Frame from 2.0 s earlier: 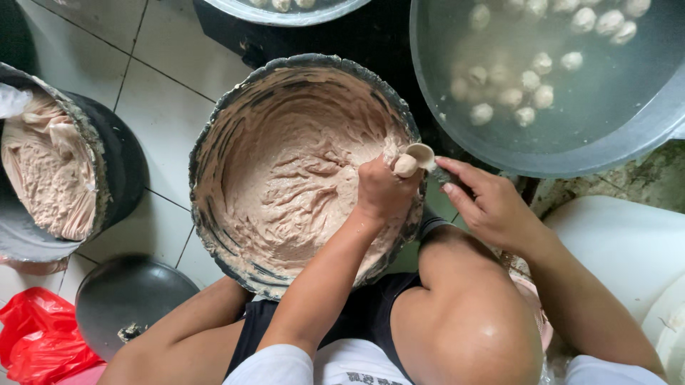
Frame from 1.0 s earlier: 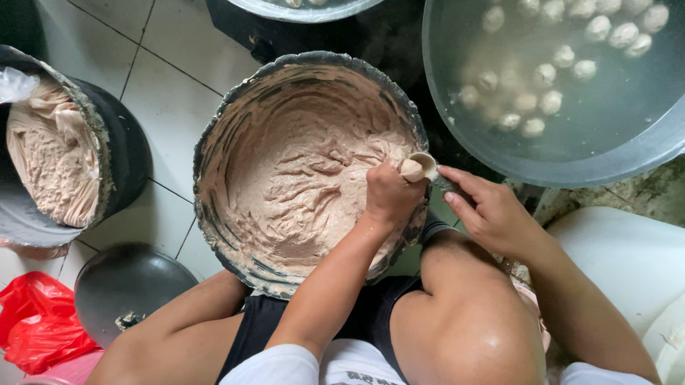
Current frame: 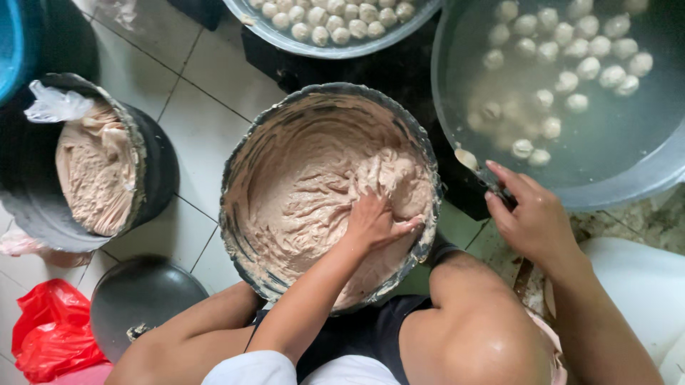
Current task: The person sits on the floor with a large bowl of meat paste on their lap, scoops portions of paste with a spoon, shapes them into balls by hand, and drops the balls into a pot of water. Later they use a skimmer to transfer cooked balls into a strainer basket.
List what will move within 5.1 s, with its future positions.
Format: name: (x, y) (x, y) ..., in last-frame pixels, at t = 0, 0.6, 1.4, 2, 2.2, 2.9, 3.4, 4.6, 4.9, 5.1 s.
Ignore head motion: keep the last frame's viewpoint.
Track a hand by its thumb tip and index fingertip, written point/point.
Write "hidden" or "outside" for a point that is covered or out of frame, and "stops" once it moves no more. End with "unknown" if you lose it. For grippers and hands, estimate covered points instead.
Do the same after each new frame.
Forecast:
metal spoon: (482, 174) (380, 137) (278, 89) stops
large black tub of meat paste: (330, 198) (330, 198) (334, 196) (325, 183) (301, 176) (226, 174) stops
left hand: (418, 223)/(398, 179) (358, 242)/(336, 221) (328, 267)/(307, 249) (329, 284)/(327, 282) (310, 273)/(308, 273) (274, 230)/(270, 220) (142, 245)/(137, 240) (230, 197)/(232, 188) (234, 196)/(235, 188) (237, 196)/(233, 187)
right hand: (489, 195)/(489, 161) (408, 142)/(384, 126) (424, 185)/(422, 191) (382, 187)/(369, 182) (358, 184)/(342, 179) (249, 178)/(258, 120) outside outside outside outside

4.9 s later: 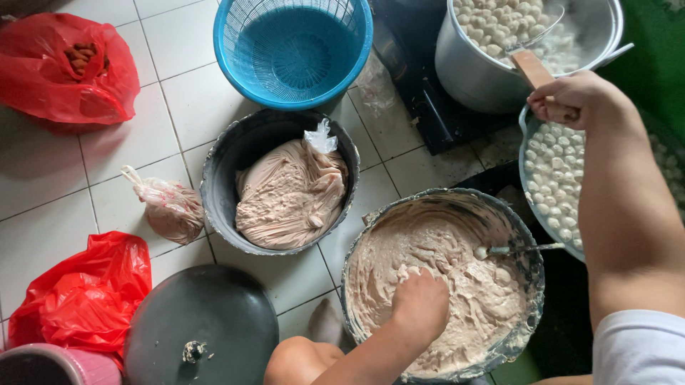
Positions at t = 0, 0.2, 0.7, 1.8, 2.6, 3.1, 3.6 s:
wire skimmer with wooden handle: (527, 62) (519, 57) (544, 72) (374, 62) (485, 40) (528, 65) (520, 70)
left hand: (436, 303)/(432, 294) (444, 307)/(435, 294) (454, 303)/(443, 289) (454, 310)/(454, 299) (452, 308)/(452, 301) (440, 308)/(439, 305) (448, 311)/(445, 302)
right hand: (525, 92)/(531, 102) (511, 97)/(514, 100) (517, 152)/(527, 134) (396, 126)/(397, 109) (497, 107)/(509, 63) (529, 105)/(534, 103) (508, 130)/(514, 122)

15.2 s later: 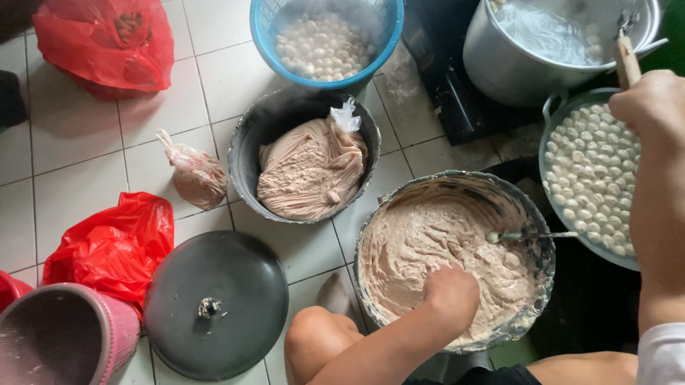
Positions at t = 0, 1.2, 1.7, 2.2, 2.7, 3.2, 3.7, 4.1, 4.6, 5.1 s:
wire skimmer with wooden handle: (626, 53) (558, 49) (575, 33) (443, 19) (613, 96) outside outside outside outside outside
left hand: (462, 296)/(459, 291) (453, 299)/(451, 290) (462, 295)/(456, 288) (449, 295)/(447, 284) (448, 298)/(438, 282) (447, 309)/(430, 286) (435, 287)/(416, 265) (426, 276)/(412, 255) (428, 275)/(407, 257) (421, 275)/(396, 260)
right hand: (621, 110)/(627, 107) (555, 79)/(550, 84) (556, 100)/(561, 84) (456, 98)/(463, 66) (580, 188)/(617, 156) (680, 261)/outside outside outside outside (663, 304)/(670, 293)

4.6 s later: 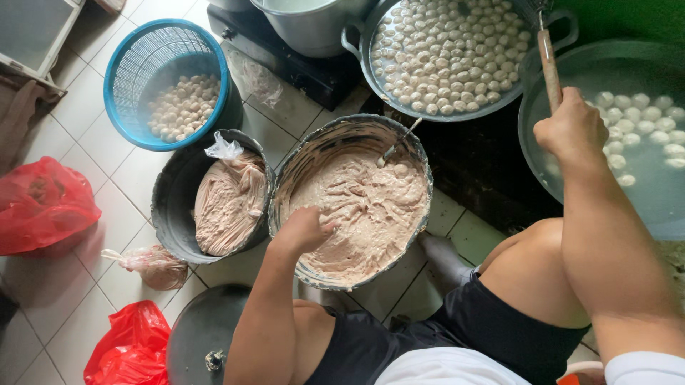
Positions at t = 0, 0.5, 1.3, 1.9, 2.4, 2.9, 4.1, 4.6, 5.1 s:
wire skimmer with wooden handle: (546, 48) (515, 67) (510, 75) (510, 73) (503, 78) (511, 77) (473, 22) (383, 25) hidden
left hand: (335, 226)/(317, 222) (330, 229)/(310, 230) (329, 232)/(310, 229) (330, 232)/(310, 229) (332, 232)/(313, 229) (331, 233)/(312, 231) (349, 235)/(331, 228) (351, 242)/(335, 238) (342, 257)/(327, 251)
right hand: (549, 127)/(560, 100) (518, 127)/(522, 114) (509, 129)/(515, 125) (507, 129)/(513, 128) (503, 128)/(506, 128) (511, 130)/(515, 128) (466, 56)/(471, 40) (393, 39)/(393, 34) unknown

